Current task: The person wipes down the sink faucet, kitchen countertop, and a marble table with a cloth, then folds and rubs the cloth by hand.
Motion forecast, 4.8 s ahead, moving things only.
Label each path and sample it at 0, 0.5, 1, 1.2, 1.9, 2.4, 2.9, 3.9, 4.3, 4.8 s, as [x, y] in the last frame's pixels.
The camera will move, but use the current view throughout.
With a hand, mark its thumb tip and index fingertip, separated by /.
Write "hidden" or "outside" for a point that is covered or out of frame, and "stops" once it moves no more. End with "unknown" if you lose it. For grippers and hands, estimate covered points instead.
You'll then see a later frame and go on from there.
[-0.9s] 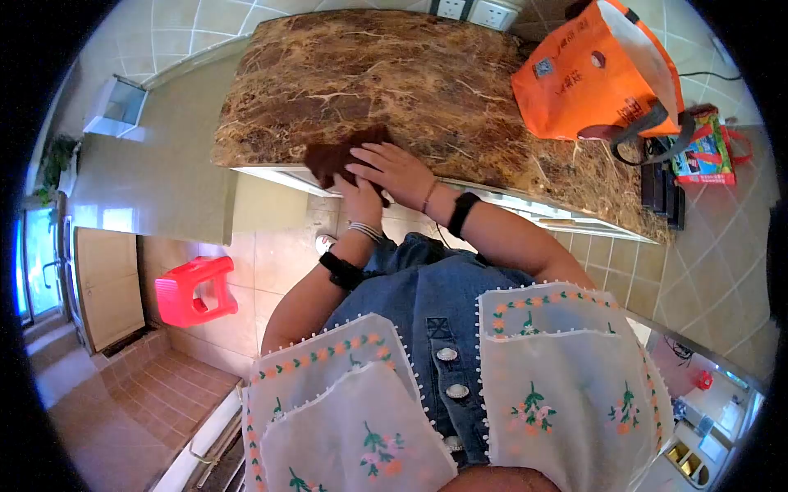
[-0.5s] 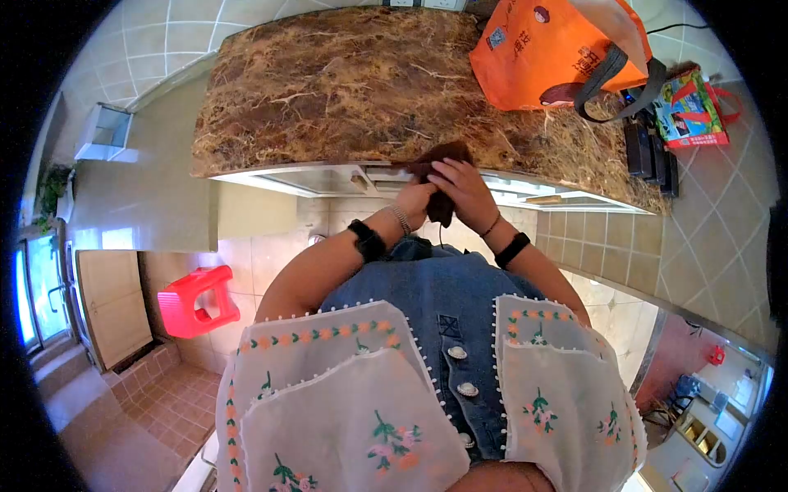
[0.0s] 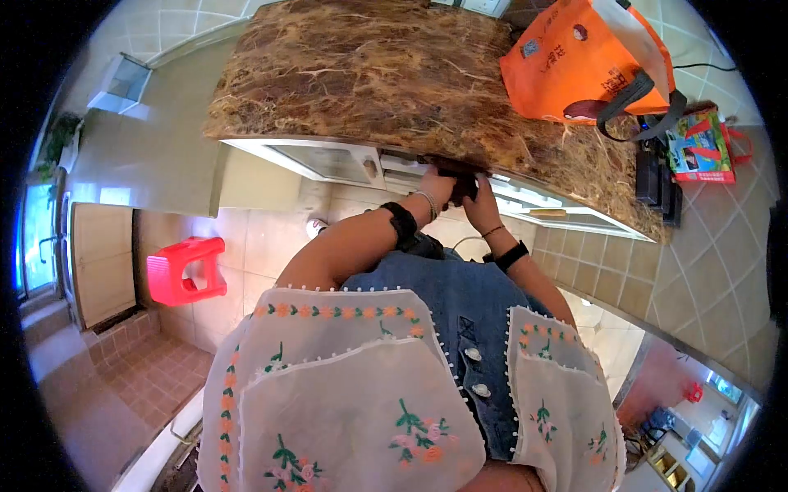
brown cloth: [459, 181] [387, 169] [410, 169] [432, 176] [419, 173] [447, 183] [480, 194] [374, 127] [338, 106] [293, 121]
left hand: [450, 168]/[447, 157] [383, 178]/[382, 165] [417, 184]/[414, 168] [434, 175]/[431, 155] [419, 178]/[415, 157] [453, 191]/[455, 165] [474, 193]/[482, 173] [375, 149]/[374, 113] [376, 135]/[375, 130] [302, 147]/[298, 134]
right hand: [461, 190]/[470, 164] [378, 197]/[376, 187] [429, 188]/[429, 157] [442, 192]/[440, 168] [418, 183]/[416, 162] [462, 191]/[464, 175] [476, 205]/[487, 180] [419, 161]/[395, 117] [389, 152]/[379, 106] [324, 149]/[300, 122]

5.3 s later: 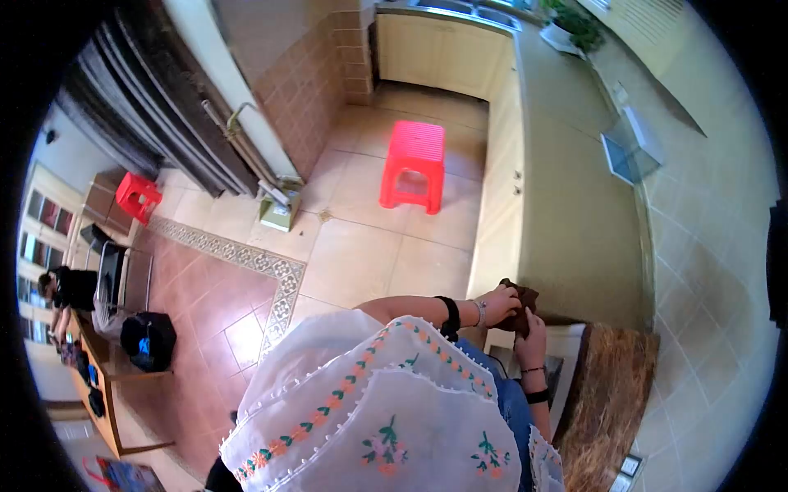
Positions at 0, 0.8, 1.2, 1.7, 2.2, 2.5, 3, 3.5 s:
brown cloth: [520, 307] [439, 189] [362, 166] [271, 126] [249, 53] [235, 24] outside [241, 39]
left hand: [512, 310]/[517, 304] [419, 176]/[419, 174] [321, 160]/[322, 161] [246, 125]/[248, 122] [227, 51]/[221, 49] [222, 19]/[209, 19] [222, 5]/outside [240, 45]/[237, 37]
right hand: [521, 326]/[529, 303] [455, 192]/[453, 182] [390, 162]/[384, 157] [285, 107]/[286, 112] [267, 39]/[260, 47] [248, 16]/[243, 20] [223, 7]/outside [241, 45]/[248, 34]

